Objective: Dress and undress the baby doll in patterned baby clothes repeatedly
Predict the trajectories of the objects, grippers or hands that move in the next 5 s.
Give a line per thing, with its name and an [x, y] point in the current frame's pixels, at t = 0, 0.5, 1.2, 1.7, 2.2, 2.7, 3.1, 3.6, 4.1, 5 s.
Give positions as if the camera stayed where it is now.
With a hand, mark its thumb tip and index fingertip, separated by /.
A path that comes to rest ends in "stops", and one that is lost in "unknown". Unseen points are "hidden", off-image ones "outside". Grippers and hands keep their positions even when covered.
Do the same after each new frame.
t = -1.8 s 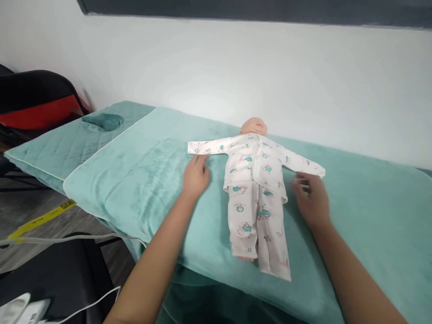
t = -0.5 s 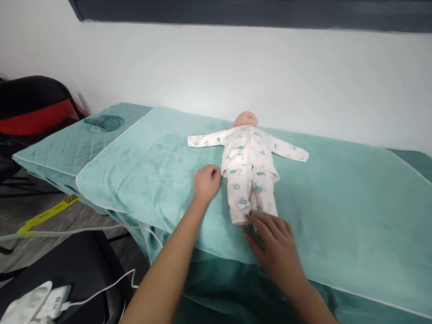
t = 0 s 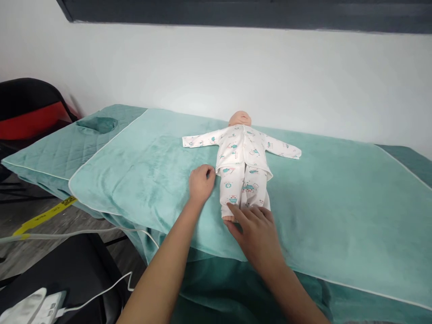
right hand: [229, 220]/[228, 206] [231, 216]/[232, 214] [223, 216]/[225, 215] [227, 215]/[227, 214] [234, 223]/[229, 214] [234, 227]/[229, 218] [253, 230]/[256, 215] [272, 235]/[265, 230] [272, 240]/[264, 234] [255, 223]/[255, 211]

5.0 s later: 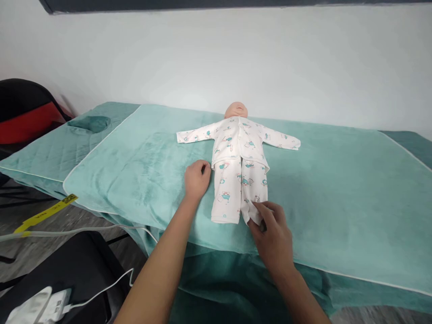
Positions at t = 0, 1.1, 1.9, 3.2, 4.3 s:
right hand: [252, 218]/[252, 206] [255, 220]/[248, 207] [273, 214]/[271, 207] [249, 156]/[245, 156] [243, 156]/[243, 162]

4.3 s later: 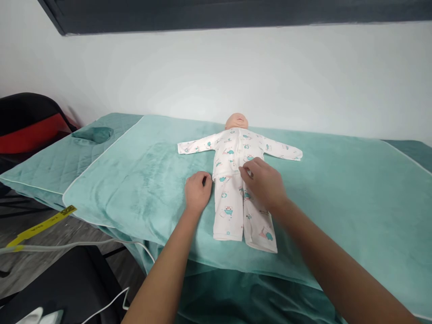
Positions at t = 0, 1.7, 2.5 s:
patterned baby shirt: [239, 153] [240, 150] [241, 142]
patterned baby pants: [243, 209] [243, 204] [238, 190]
left hand: [208, 178]/[211, 181] [230, 159]/[224, 146] [224, 149]/[223, 143]
right hand: [244, 169]/[245, 175] [259, 157]/[256, 147] [260, 157]/[260, 149]

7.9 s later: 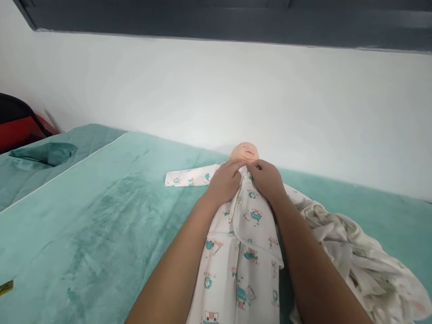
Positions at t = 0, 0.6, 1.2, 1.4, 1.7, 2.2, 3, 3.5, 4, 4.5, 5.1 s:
left hand: [236, 172]/[249, 165] [237, 171]/[249, 164] [237, 189]/[248, 181] [235, 189]/[247, 180] [236, 187]/[248, 180] [236, 186]/[247, 180] [236, 185]/[248, 179] [234, 186]/[248, 182] [234, 186]/[248, 183] [236, 188]/[250, 186] [237, 203]/[247, 204]
right hand: [248, 165]/[251, 175] [256, 161]/[258, 171] [256, 187]/[259, 191] [240, 192]/[249, 194] [244, 190]/[250, 194] [248, 187]/[251, 194] [252, 184]/[253, 188] [250, 186]/[251, 190] [251, 185]/[252, 188] [255, 187]/[258, 191] [243, 201]/[254, 213]

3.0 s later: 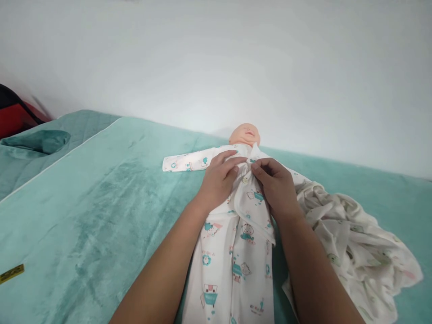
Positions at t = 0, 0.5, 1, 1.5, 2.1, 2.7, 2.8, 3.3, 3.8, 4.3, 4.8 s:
left hand: [235, 168]/[248, 161] [234, 169]/[248, 165] [234, 169]/[247, 166] [235, 171]/[249, 169] [236, 186]/[247, 186] [237, 179]/[244, 183] [237, 179]/[244, 183] [238, 179]/[244, 183] [247, 193]/[248, 183] [240, 185]/[244, 182] [235, 183]/[243, 182]
right hand: [252, 167]/[253, 170] [250, 168]/[251, 173] [251, 168]/[252, 171] [255, 169]/[258, 173] [243, 183]/[253, 195] [237, 189]/[245, 198] [238, 188]/[245, 198] [248, 188]/[253, 196] [250, 181]/[250, 188] [248, 182]/[248, 186] [245, 181]/[244, 186]

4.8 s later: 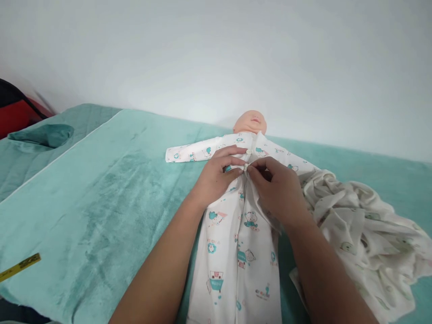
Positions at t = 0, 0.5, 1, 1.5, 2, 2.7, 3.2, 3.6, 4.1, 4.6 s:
baby doll: [246, 168] [246, 168] [246, 168] [246, 168] [246, 168] [245, 171] [247, 172] [261, 174] [263, 175] [253, 174]
patterned baby shirt: [245, 172] [245, 172] [258, 167] [261, 171] [274, 176] [207, 182] [206, 184] [216, 178] [218, 179] [208, 178]
patterned baby pants: [237, 257] [237, 257] [237, 257] [237, 257] [237, 257] [237, 257] [237, 257] [248, 227] stops
bundle of cream baby clothes: [366, 239] [366, 239] [366, 239] [366, 239] outside [391, 243] stops
left hand: [241, 170]/[249, 170] [242, 169]/[249, 170] [195, 144]/[195, 150] [179, 158]/[172, 150] [170, 162]/[162, 146] [206, 150]/[212, 140] [204, 149]/[208, 141] [196, 149]/[203, 142] [200, 152]/[207, 137] [192, 151]/[198, 145]
right hand: [251, 168]/[250, 174] [252, 166]/[251, 172] [278, 160]/[278, 167] unknown

